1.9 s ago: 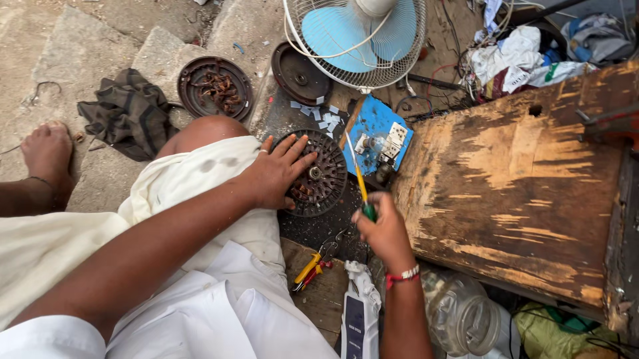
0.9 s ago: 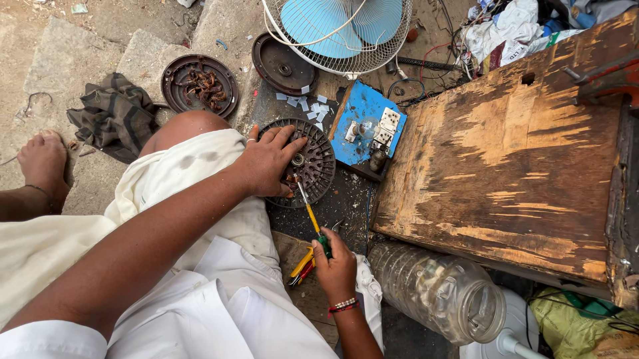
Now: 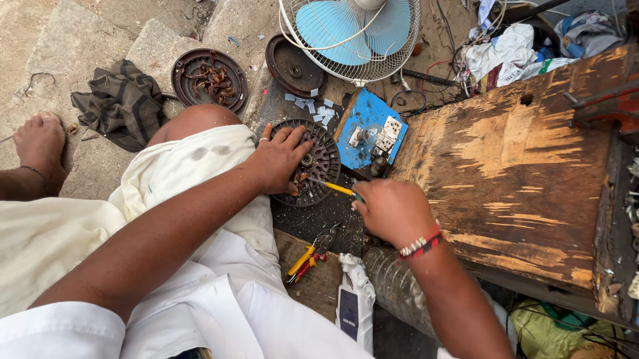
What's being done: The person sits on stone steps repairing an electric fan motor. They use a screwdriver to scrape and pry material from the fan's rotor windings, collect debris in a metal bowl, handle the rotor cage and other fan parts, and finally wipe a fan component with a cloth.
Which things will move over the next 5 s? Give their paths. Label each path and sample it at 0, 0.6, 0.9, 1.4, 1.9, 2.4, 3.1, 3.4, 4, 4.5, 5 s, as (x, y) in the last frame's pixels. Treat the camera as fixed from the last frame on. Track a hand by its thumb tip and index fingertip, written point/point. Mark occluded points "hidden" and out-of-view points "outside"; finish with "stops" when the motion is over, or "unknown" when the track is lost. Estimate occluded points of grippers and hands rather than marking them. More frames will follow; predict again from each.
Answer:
screwdriver with green handle and yellow shaft: (339, 188) (371, 197) (331, 153) (330, 159) (333, 158) (371, 190) (323, 250) (322, 252) (325, 250) (332, 252) (304, 246)
round slotted fan motor core with copper windings: (303, 163) (305, 180) (304, 169) (306, 174) (305, 174) (313, 179) (310, 177) stops
left hand: (298, 198)/(317, 139) (313, 206)/(307, 184) (321, 187)/(317, 174) (315, 200)/(318, 185) (318, 92)/(311, 78) (236, 72)/(207, 69) (293, 210)/(324, 155) (296, 213)/(328, 154) (302, 209)/(324, 154) (300, 215)/(321, 158) (299, 220)/(321, 154)
right hand: (359, 208)/(365, 198) (357, 226)/(369, 216) (320, 178)/(337, 177) (318, 186)/(334, 185) (322, 185)/(340, 180) (354, 216)/(362, 211) (330, 285)/(337, 270) (327, 288)/(335, 276) (329, 282)/(335, 272) (338, 288)/(346, 278) (298, 274)/(307, 264)

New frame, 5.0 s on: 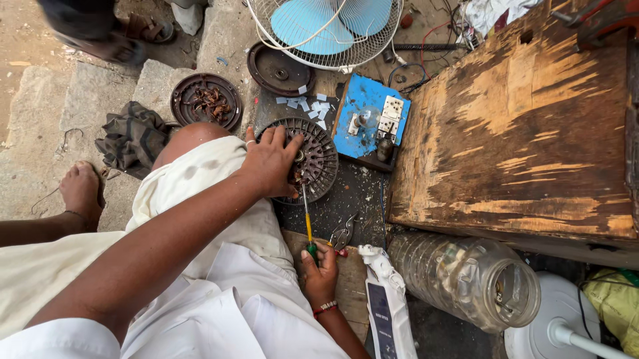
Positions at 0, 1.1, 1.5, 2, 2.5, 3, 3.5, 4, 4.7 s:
screwdriver with green handle and yellow shaft: (309, 225) (320, 224) (317, 222) (310, 217) (299, 171) (329, 189) (333, 202) (348, 176) (354, 195)
left hand: (291, 198)/(300, 134) (292, 196)/(302, 132) (291, 196)/(301, 133) (292, 183)/(299, 136) (289, 179)/(297, 129) (297, 195)/(302, 136) (309, 188)/(309, 169) (229, 94)/(223, 90) (258, 142)/(251, 121)
right hand: (305, 252)/(314, 242) (320, 252)/(328, 245) (317, 249)/(324, 242) (304, 224)/(315, 217) (303, 177)/(312, 172) (337, 215)/(345, 203) (339, 227)/(348, 209) (356, 210)/(364, 190) (363, 226)/(374, 215)

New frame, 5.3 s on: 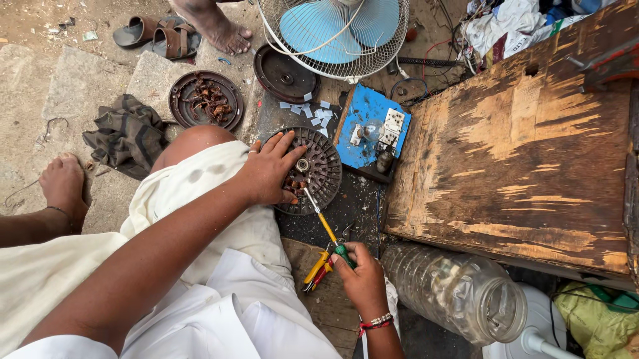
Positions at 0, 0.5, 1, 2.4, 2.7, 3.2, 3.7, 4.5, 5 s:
screwdriver with green handle and yellow shaft: (326, 227) (316, 222) (336, 203) (318, 188) (322, 198) (333, 224) (317, 238) (324, 232) (329, 235)
left hand: (289, 202)/(303, 146) (294, 204)/(301, 148) (298, 202)/(303, 147) (236, 91)/(224, 93) (214, 88)/(200, 91) (272, 180)/(271, 148) (284, 204)/(310, 145) (297, 201)/(302, 143) (297, 208)/(305, 144)
right hand: (335, 256)/(344, 247) (317, 249)/(327, 245) (351, 225)/(365, 217) (324, 208)/(325, 208) (328, 219)/(331, 218) (341, 252)/(344, 243) (323, 264)/(330, 255) (330, 260)/(334, 252) (335, 261)/(340, 255)

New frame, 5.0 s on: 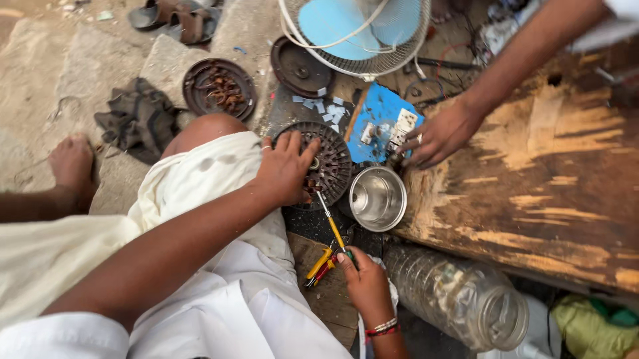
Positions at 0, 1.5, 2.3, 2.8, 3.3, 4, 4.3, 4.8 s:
screwdriver with green handle and yellow shaft: (335, 231) (349, 213) (331, 140) (326, 145) (386, 172) (328, 234) (325, 228) (316, 223)
left hand: (305, 203)/(318, 139) (319, 203)/(314, 158) (316, 189)/(311, 177) (313, 178)/(307, 172) (317, 180)/(310, 173) (294, 202)/(312, 148) (293, 199)/(316, 144) (294, 202)/(319, 141)
right hand: (340, 258)/(345, 253) (354, 230)/(361, 224) (322, 169)/(343, 166) (321, 173)/(339, 173) (367, 194)/(377, 194) (334, 263)/(341, 254) (329, 257)/(336, 251) (313, 251)/(320, 246)

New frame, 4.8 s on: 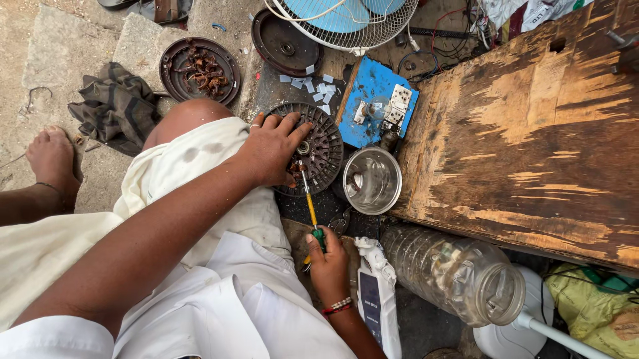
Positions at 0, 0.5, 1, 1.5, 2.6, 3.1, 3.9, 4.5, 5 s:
screwdriver with green handle and yellow shaft: (310, 207) (337, 182) (357, 170) (318, 132) (317, 219) (310, 219) (302, 199) (331, 186) (337, 207)
left hand: (287, 188)/(310, 122) (294, 187)/(311, 122) (308, 173)/(307, 156) (301, 159)/(305, 145) (281, 185)/(303, 129) (285, 184)/(312, 123) (283, 185)/(302, 124) (296, 181)/(306, 122) (307, 175)/(301, 155)
right hand: (309, 236)/(316, 231) (354, 207)/(367, 202) (351, 204)/(358, 198) (310, 163)/(327, 160) (322, 250)/(329, 243) (309, 248)/(317, 245) (298, 228)/(299, 223) (337, 210)/(350, 205) (345, 236)/(356, 224)

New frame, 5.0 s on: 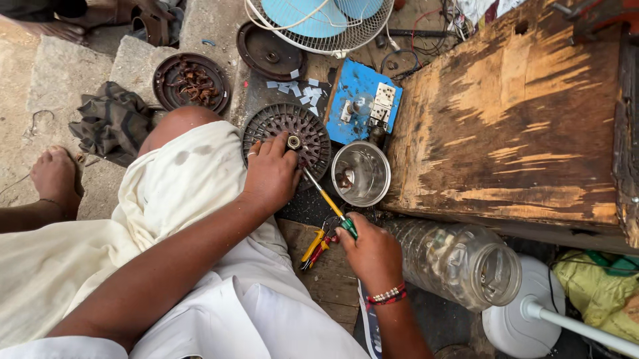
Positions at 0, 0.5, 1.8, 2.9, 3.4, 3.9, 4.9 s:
screwdriver with green handle and yellow shaft: (329, 201) (301, 129) (267, 150) (289, 137) (289, 139) (267, 162) (312, 221)
left hand: (299, 174)/(292, 155) (290, 172)/(284, 159) (285, 185)/(298, 123) (288, 181)/(293, 126) (292, 182)/(294, 127) (293, 193)/(297, 135) (285, 188)/(292, 126)
right hand: (340, 229)/(350, 217) (298, 156)/(316, 153) (286, 175)/(294, 162) (289, 172)/(293, 167) (290, 175)/(295, 170) (277, 175)/(285, 153) (315, 250)/(325, 246)

